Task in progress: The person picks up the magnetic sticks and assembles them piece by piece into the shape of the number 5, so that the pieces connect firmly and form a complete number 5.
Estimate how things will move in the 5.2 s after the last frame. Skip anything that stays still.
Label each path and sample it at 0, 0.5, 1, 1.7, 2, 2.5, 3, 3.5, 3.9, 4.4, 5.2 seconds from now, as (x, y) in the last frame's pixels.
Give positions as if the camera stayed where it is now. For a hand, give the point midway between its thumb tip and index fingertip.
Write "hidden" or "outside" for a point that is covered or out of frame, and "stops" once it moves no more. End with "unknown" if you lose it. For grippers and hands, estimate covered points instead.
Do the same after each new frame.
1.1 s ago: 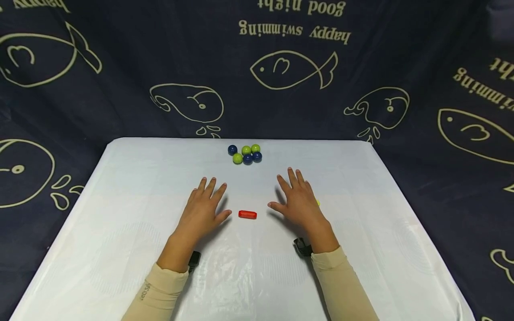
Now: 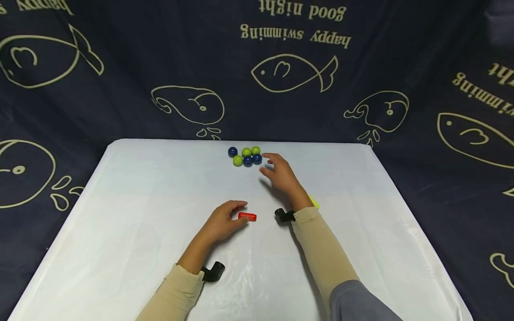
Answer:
red magnetic stick: (247, 217) (247, 216) (248, 217) (247, 217) (248, 215) (247, 211) (247, 201) (247, 197) stops
blue magnetic ball: (257, 160) (257, 159) (258, 159) (261, 164) (262, 168) (262, 178) (264, 191) (263, 195) stops
left hand: (247, 212) (246, 216) (246, 217) (246, 218) (248, 217) (246, 213) (246, 203) (247, 199) (247, 200) (246, 198) (230, 174)
right hand: (262, 162) (258, 158) (257, 158) (260, 162) (261, 167) (261, 177) (261, 190) (261, 195) stops

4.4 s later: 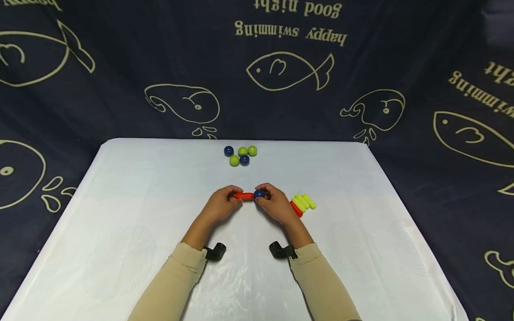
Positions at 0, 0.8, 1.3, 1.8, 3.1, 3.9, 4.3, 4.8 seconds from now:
green magnetic ball: (234, 160) (234, 160) (234, 160) (235, 160) (226, 175) (228, 194) stops
left hand: (242, 198) (225, 174) (230, 162) (233, 160) (229, 176) (228, 196) stops

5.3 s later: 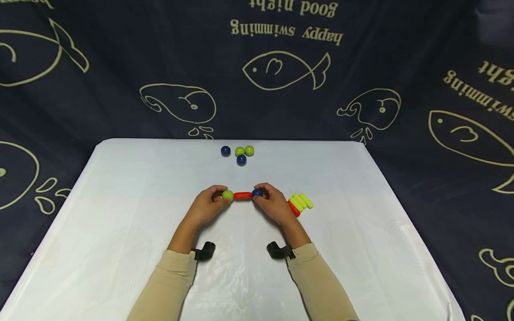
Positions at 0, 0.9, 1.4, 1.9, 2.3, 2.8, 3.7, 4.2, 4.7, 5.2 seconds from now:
red magnetic stick: (294, 209) (294, 209) (294, 209) (294, 209) (292, 208) (290, 212) (278, 211) (260, 208) (244, 210) (231, 208)
right hand: (255, 194) (256, 192) (270, 188) (287, 198) (290, 209) (288, 213) (277, 212) (260, 209) (245, 207) (232, 206)

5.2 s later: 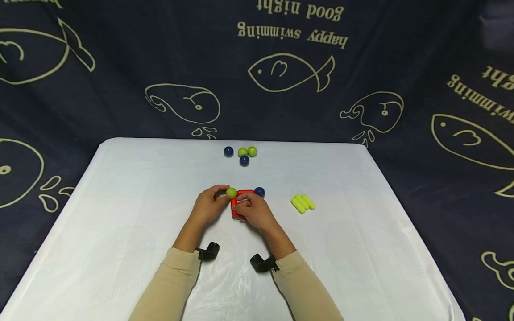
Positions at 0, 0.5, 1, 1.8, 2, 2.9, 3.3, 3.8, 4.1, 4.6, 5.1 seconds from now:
right hand: (235, 206) (235, 207) (235, 206) (234, 208) (235, 208) (248, 180) (247, 165) (244, 161) (242, 160) (244, 166) (244, 166)

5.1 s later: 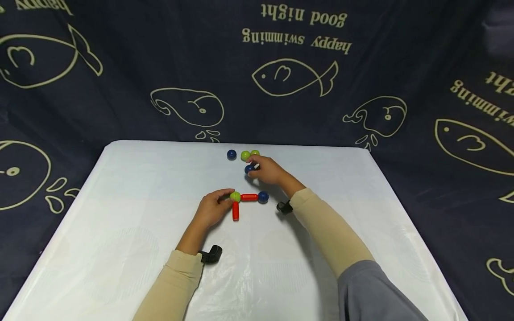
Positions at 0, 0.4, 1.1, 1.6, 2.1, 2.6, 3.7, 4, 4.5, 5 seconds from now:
blue magnetic ball: (250, 169) (249, 177) (252, 207) (242, 221) (237, 226) stops
left hand: (233, 196) (233, 196) (234, 196) (234, 196) (233, 195) (233, 195) (233, 214) (236, 220) (237, 223) (237, 225)
right hand: (247, 169) (248, 178) (250, 208) (242, 222) (236, 228) (236, 226) (286, 206) (298, 208) (300, 209) (297, 213)

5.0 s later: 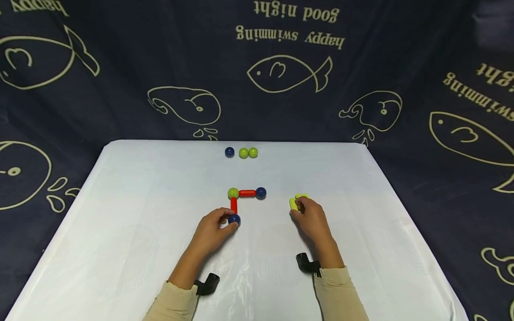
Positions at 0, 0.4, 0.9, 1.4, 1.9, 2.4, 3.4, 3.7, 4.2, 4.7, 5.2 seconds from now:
neon yellow magnetic stick: (294, 206) (288, 208) (269, 213) (256, 220) (252, 221) stops
right hand: (295, 209) (289, 211) (272, 215) (259, 221) (253, 222) (253, 221) (261, 199) (264, 180) (259, 162) (253, 155) (254, 152)

